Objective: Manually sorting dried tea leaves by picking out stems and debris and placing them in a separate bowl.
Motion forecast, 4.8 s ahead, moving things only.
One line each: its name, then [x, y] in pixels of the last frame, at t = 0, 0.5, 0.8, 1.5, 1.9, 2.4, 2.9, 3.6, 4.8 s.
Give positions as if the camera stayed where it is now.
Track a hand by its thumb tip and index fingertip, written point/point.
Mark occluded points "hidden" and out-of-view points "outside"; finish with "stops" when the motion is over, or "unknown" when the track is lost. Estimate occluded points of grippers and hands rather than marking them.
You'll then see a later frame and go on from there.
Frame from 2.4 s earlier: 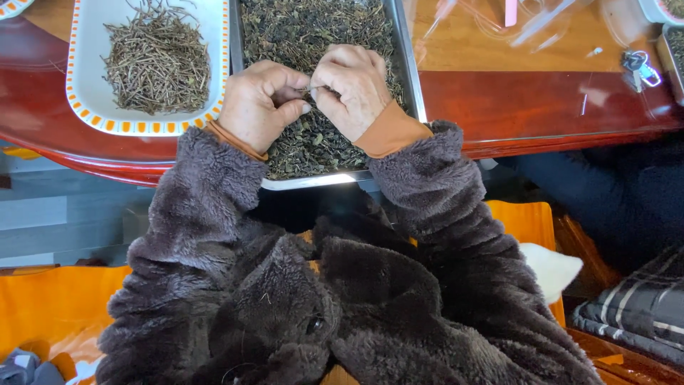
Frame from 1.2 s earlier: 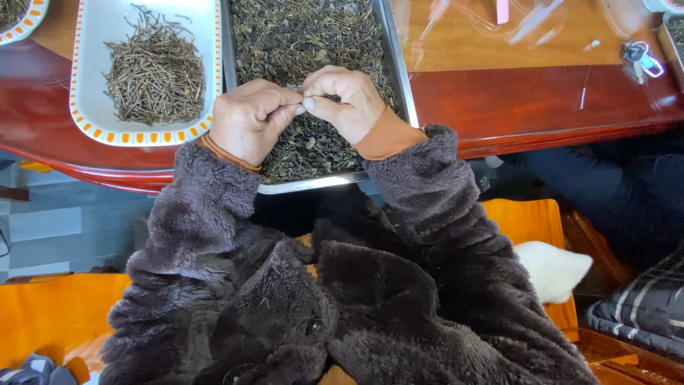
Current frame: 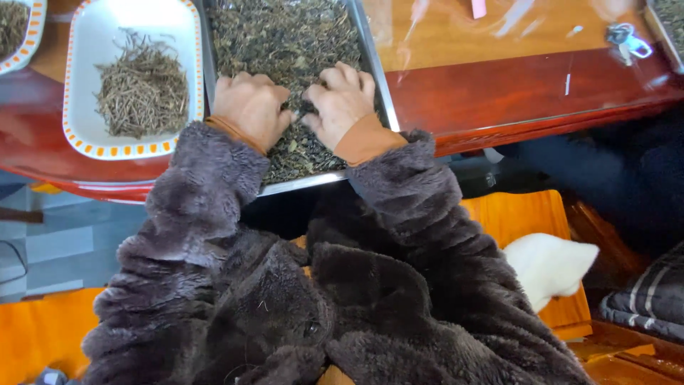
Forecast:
thin brown tea stem: hidden hidden [298, 117] [278, 106] [286, 109] [285, 111] hidden hidden hidden
left hand: [294, 116]/[283, 104] [295, 123]/[297, 112] [293, 121]/[293, 114] [283, 108]/[282, 103] [287, 113]/[286, 104] [289, 115]/[284, 104] [255, 82]/[263, 99] [277, 98]/[275, 94] [281, 112]/[279, 117]
right hand: [308, 117]/[312, 102] [312, 125]/[313, 117] [308, 122]/[310, 115] [306, 106]/[296, 97] [291, 107]/[293, 111] [290, 105]/[295, 113] [293, 133]/[286, 117] [290, 108]/[290, 109] [286, 111]/[290, 114]

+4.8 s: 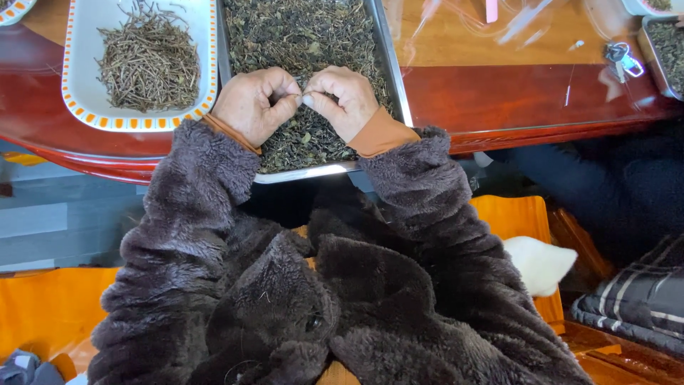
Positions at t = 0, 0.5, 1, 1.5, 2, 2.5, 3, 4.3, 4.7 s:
thin brown tea stem: hidden hidden hidden hidden hidden hidden [302, 86] [305, 103] [306, 102]
left hand: [299, 97]/[295, 102] [291, 86]/[287, 93] [137, 51]/[139, 49] [270, 70]/[271, 60] [296, 91]/[296, 89] [300, 105]/[298, 110] [301, 90]/[298, 92] [309, 106]/[298, 113] [308, 107]/[300, 114]
right hand: [303, 97]/[306, 100] [309, 93]/[307, 95] [297, 128]/[299, 108] [313, 91]/[312, 87] [321, 81]/[311, 77] [325, 81]/[316, 77] [317, 81]/[302, 62] [311, 92]/[312, 99] [312, 92]/[315, 100]

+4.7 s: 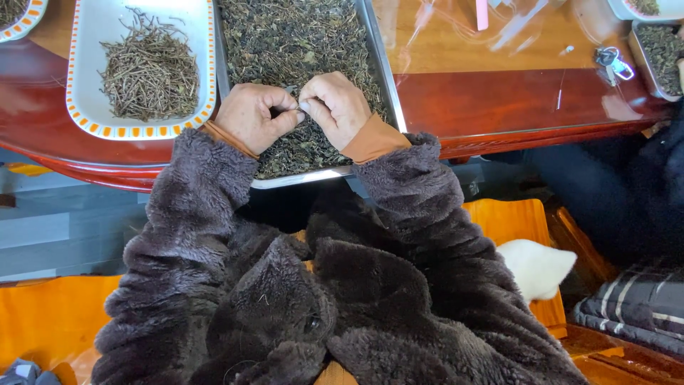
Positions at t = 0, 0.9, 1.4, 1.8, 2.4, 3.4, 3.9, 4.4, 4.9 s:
thin brown tea stem: [300, 108] [298, 104] [296, 99] [294, 87] hidden hidden hidden hidden hidden
left hand: [302, 113]/[294, 120] [300, 105]/[290, 119] [294, 101]/[291, 112] [292, 89]/[292, 97] [140, 57]/[143, 65] [298, 129]/[286, 128] [291, 101]/[292, 105] [298, 98]/[293, 104] [302, 102]/[294, 105]
right hand: [305, 99]/[309, 106] [304, 98]/[307, 105] [310, 87]/[309, 91] [301, 112]/[307, 103] [305, 101]/[313, 108] [318, 102]/[312, 101] [312, 116]/[314, 114] [298, 99]/[297, 91] [299, 99]/[306, 100]

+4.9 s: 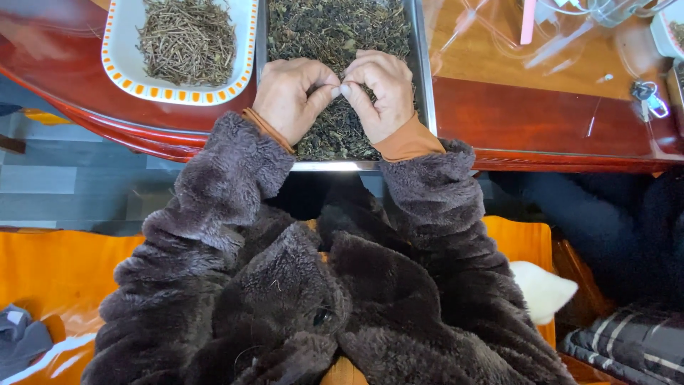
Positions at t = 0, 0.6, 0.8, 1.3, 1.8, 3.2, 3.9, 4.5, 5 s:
thin brown tea stem: [341, 87] [328, 75] hidden hidden hidden hidden hidden hidden hidden
thin brown tea stem: hidden hidden hidden hidden hidden [332, 91] [332, 84] [326, 77] hidden
left hand: [342, 88]/[334, 90] [322, 69]/[322, 88] [240, 42]/[245, 52] [292, 124]/[283, 115] [309, 169]/[289, 160] [336, 95]/[331, 94] [332, 81]/[333, 88] [320, 73]/[316, 82] [323, 81]/[317, 85]
right hand: [342, 84]/[348, 86] [367, 67]/[363, 74] [386, 71]/[384, 78] [383, 110]/[379, 110] [373, 115]/[373, 119] [346, 86]/[344, 89] [359, 85]/[358, 78] [334, 90]/[342, 85] [349, 85]/[354, 87]

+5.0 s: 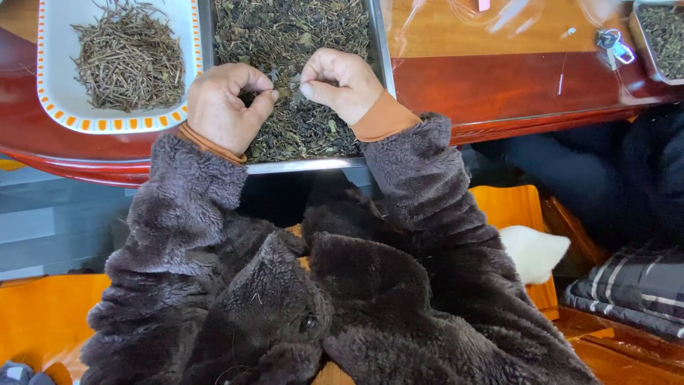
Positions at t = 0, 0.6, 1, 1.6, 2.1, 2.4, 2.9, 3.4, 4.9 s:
left hand: [275, 87]/[269, 93] [278, 93]/[278, 92] [310, 109]/[310, 100] [294, 87]/[292, 95] [266, 76]/[257, 109] [279, 81]/[271, 101] [290, 94]/[287, 101] [284, 95]/[282, 101] [277, 87]/[274, 97]
right hand: [302, 87]/[307, 88] [307, 79]/[313, 73] [321, 66]/[316, 61] [331, 68]/[321, 69] [339, 113]/[333, 108] [331, 97]/[329, 102] [308, 82]/[306, 85] [295, 107]/[308, 97] [298, 86]/[295, 88]

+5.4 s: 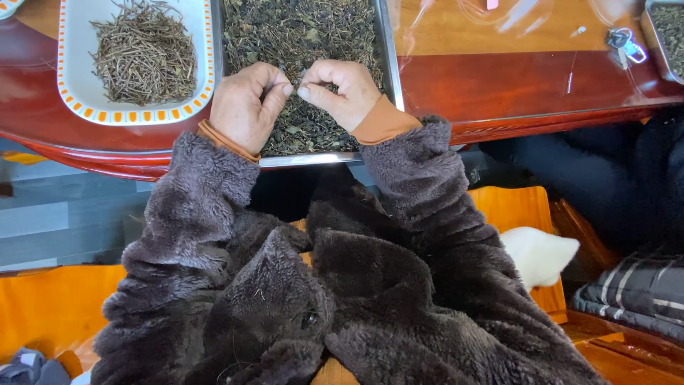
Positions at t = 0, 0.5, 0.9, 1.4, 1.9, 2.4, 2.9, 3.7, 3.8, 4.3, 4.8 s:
left hand: [287, 82]/[284, 90] [200, 38]/[200, 46] [196, 52]/[192, 31] [271, 81]/[265, 78] [284, 78]/[280, 73] [267, 64]/[273, 56] [269, 57]/[268, 48] [296, 98]/[295, 85] [285, 90]/[283, 87] [295, 113]/[293, 105] [291, 105]/[293, 102]
right hand: [299, 87]/[301, 90] [310, 80]/[310, 81] [310, 100]/[301, 96] [307, 105]/[307, 99] [311, 91]/[315, 96] [321, 65]/[321, 71] [322, 56]/[313, 60] [320, 90]/[320, 98] [325, 76]/[325, 89] [332, 99]/[331, 104] [323, 120]/[330, 128]

